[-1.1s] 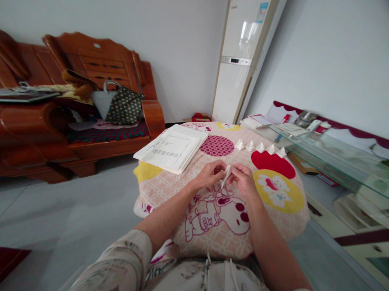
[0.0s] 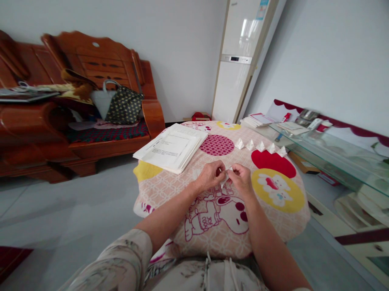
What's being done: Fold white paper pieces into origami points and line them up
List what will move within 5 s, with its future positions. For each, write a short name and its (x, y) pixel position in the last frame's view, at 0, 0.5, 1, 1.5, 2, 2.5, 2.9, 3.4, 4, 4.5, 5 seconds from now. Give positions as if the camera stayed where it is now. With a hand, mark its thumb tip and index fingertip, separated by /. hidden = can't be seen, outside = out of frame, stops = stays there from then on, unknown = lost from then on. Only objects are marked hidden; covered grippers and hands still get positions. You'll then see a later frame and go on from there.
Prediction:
folded white paper piece: (225, 177) (226, 175) (225, 174) (226, 173) (225, 175) (221, 178) (220, 179) (221, 177) (219, 173) (215, 170) (212, 172)
left hand: (224, 173)/(223, 174) (226, 168)/(223, 171) (226, 168)/(222, 171) (226, 167)/(222, 171) (227, 168)/(222, 172) (225, 166)/(220, 171) (224, 165)/(215, 173) (219, 160)/(218, 168) (217, 160)/(219, 165) (217, 160)/(217, 164) (215, 162)/(214, 163)
right hand: (227, 171)/(232, 176) (228, 171)/(230, 174) (228, 171)/(231, 178) (232, 165)/(231, 173) (229, 167)/(228, 175) (225, 171)/(225, 175) (223, 172)/(224, 177) (226, 170)/(226, 174) (224, 173)/(225, 176) (218, 179)/(217, 183) (215, 181)/(214, 185)

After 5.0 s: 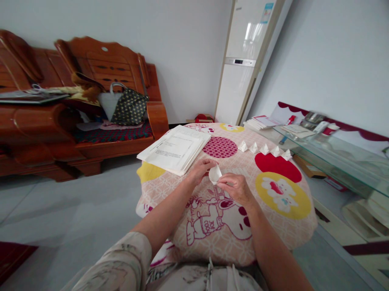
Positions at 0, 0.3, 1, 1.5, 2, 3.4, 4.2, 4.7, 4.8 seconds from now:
folded white paper piece: (215, 175) (215, 174) (220, 180) (221, 179) (220, 174) (224, 180) (231, 180) stops
left hand: (218, 164)/(217, 166) (218, 167)/(216, 166) (224, 169)/(224, 170) (225, 172)/(225, 168) (222, 166)/(220, 161) (226, 172)/(227, 166) (228, 173)/(224, 179) stops
right hand: (218, 184)/(216, 187) (219, 182)/(218, 187) (225, 174)/(225, 178) (227, 173)/(226, 177) (227, 172)/(227, 177) (226, 174)/(226, 176) (233, 174)/(234, 175) stops

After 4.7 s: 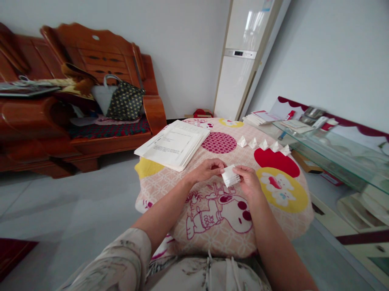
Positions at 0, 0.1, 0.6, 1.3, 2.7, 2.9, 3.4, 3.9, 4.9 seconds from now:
left hand: (227, 172)/(223, 174) (228, 171)/(222, 172) (230, 167)/(223, 169) (227, 163)/(220, 170) (234, 172)/(226, 179) (234, 177)/(227, 179) (234, 180)/(227, 183) (233, 182)/(227, 182) (225, 167)/(219, 170)
right hand: (232, 170)/(234, 171) (233, 169)/(234, 170) (235, 165)/(235, 166) (235, 166)/(234, 166) (236, 166)/(236, 170) (236, 166)/(236, 169) (237, 166)/(238, 170) (239, 166)/(240, 169) (227, 172)/(228, 177)

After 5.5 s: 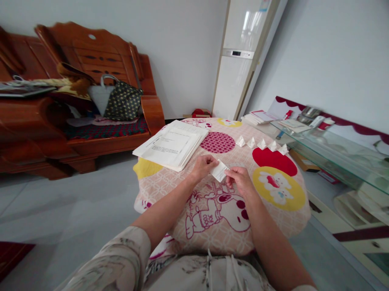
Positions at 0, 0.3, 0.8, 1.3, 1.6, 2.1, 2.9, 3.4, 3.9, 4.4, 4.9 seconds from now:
folded white paper piece: (220, 171) (221, 169) (225, 175) (219, 172) (218, 173) (220, 170) (223, 175) (222, 178) stops
left hand: (219, 162)/(215, 165) (221, 163)/(216, 165) (224, 175)/(222, 172) (217, 165)/(219, 162) (217, 166)/(219, 161) (220, 164)/(217, 165) (220, 172)/(222, 165) (218, 173)/(222, 175) (217, 173)/(221, 178) (217, 177)/(218, 179) (220, 177)/(216, 181)
right hand: (224, 171)/(227, 178) (227, 170)/(229, 178) (228, 168)/(230, 173) (226, 175)/(229, 181) (225, 176)/(227, 182) (226, 175)/(228, 180) (221, 184)/(225, 187) (230, 181)/(224, 183) (227, 180)/(227, 186) (228, 177)/(227, 180) (227, 177)/(230, 184)

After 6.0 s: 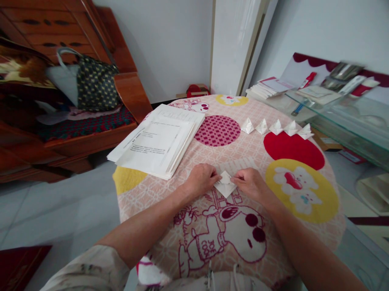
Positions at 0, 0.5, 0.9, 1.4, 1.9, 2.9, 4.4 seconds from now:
left hand: (219, 176)/(214, 181) (219, 178)/(214, 181) (219, 177)/(214, 180) (221, 177)/(225, 177) (221, 183)/(225, 186) (229, 194)/(224, 189) (211, 173)/(212, 177)
right hand: (233, 179)/(241, 187) (233, 180)/(242, 187) (233, 179)/(242, 186) (233, 178)/(238, 186) (237, 182)/(239, 186) (236, 184)/(238, 184) (228, 182)/(228, 180)

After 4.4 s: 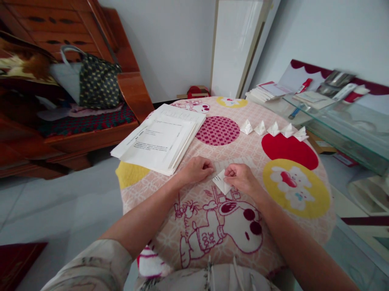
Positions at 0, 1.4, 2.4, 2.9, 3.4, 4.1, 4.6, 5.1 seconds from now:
folded white paper piece: (222, 182) (222, 185) (223, 183) (224, 181) (226, 182) (229, 158) (230, 161) (223, 181)
left hand: (211, 171)/(212, 175) (209, 180)/(211, 180) (215, 178)/(209, 178) (211, 180)/(210, 180) (225, 176)/(225, 170) (224, 160)/(218, 160) (221, 167)/(222, 161) (216, 177)/(218, 180)
right hand: (227, 179)/(227, 178) (218, 179)/(221, 179) (227, 180)/(224, 179) (234, 181)/(232, 180) (236, 181)/(234, 178) (237, 158)/(238, 165) (234, 164)/(231, 167) (228, 180)/(227, 186)

